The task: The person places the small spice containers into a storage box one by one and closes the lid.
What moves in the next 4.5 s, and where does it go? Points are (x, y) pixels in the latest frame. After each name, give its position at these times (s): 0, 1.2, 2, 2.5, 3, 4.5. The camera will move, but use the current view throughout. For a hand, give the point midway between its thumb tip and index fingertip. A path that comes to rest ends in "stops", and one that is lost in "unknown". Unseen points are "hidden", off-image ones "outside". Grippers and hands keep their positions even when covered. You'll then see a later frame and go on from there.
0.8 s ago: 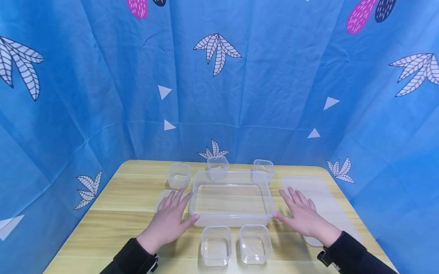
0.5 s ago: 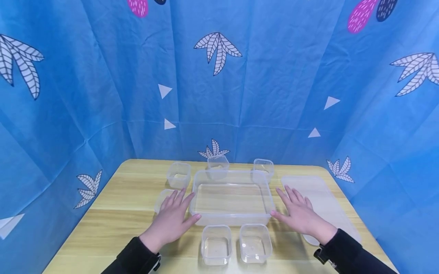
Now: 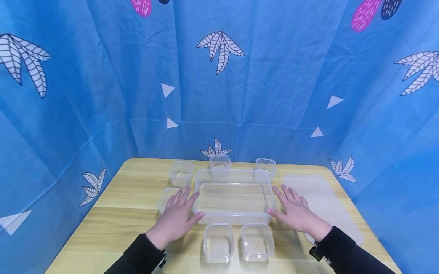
left hand: (196, 203) (204, 206) (205, 208) (203, 204) (200, 201) (199, 200)
right hand: (266, 197) (259, 198) (256, 199) (257, 197) (262, 194) (268, 197)

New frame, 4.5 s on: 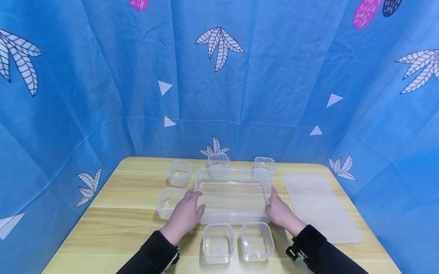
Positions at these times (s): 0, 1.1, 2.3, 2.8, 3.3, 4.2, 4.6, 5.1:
left hand: (198, 200) (193, 191) (178, 180) (177, 185) (176, 190) (177, 200) (178, 206) (176, 212)

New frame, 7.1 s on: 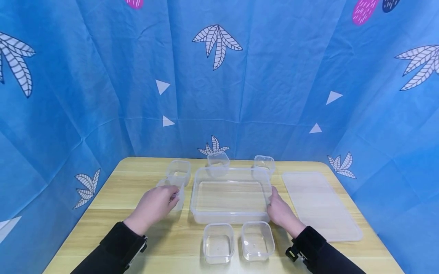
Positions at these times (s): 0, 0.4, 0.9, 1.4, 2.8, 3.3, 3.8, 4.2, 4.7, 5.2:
small clear square plastic container: (171, 193) (174, 186) (184, 175) (198, 175) (209, 191) (208, 194) stops
left hand: (171, 200) (174, 193) (186, 183) (201, 180) (210, 195) (210, 198) (208, 201) stops

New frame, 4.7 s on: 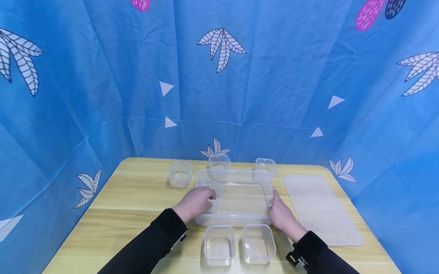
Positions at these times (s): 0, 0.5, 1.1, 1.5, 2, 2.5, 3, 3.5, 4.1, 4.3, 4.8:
small clear square plastic container: (209, 197) (209, 197) (208, 193) (209, 191) (209, 188) stops
left hand: (209, 204) (207, 203) (208, 198) (208, 196) (208, 193) (209, 191) (209, 191) (207, 192) (201, 182) (196, 179) (185, 174)

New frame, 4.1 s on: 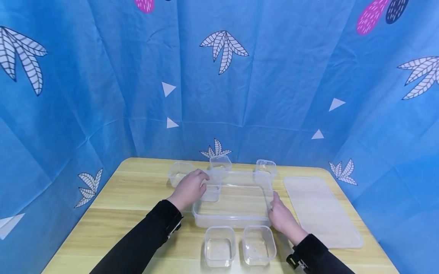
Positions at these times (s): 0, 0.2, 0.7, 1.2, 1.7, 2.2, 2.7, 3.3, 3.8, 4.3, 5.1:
small clear square plastic container: (181, 174) (181, 174) (181, 174) (181, 174) (183, 174) (181, 175) (181, 175) (180, 173) (180, 173) (181, 169) (194, 163)
left hand: (202, 183) (197, 179) (186, 174) (181, 176) (181, 180) (180, 180) (180, 180) (180, 178) (180, 176) (182, 172) (196, 168)

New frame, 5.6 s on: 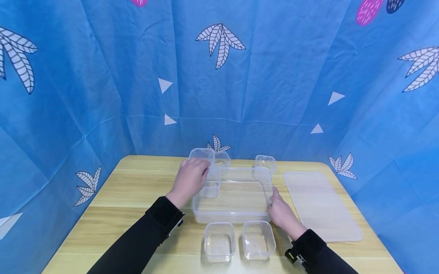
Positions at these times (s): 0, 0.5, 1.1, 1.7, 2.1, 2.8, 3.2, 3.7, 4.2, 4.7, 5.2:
small clear square plastic container: (202, 162) (214, 165) (222, 169) (230, 176) (234, 180) (232, 190) (232, 194) stops
left hand: (204, 168) (215, 173) (224, 176) (231, 182) (233, 185) (232, 193) (226, 198) (226, 203) (228, 204) (227, 200) (222, 197)

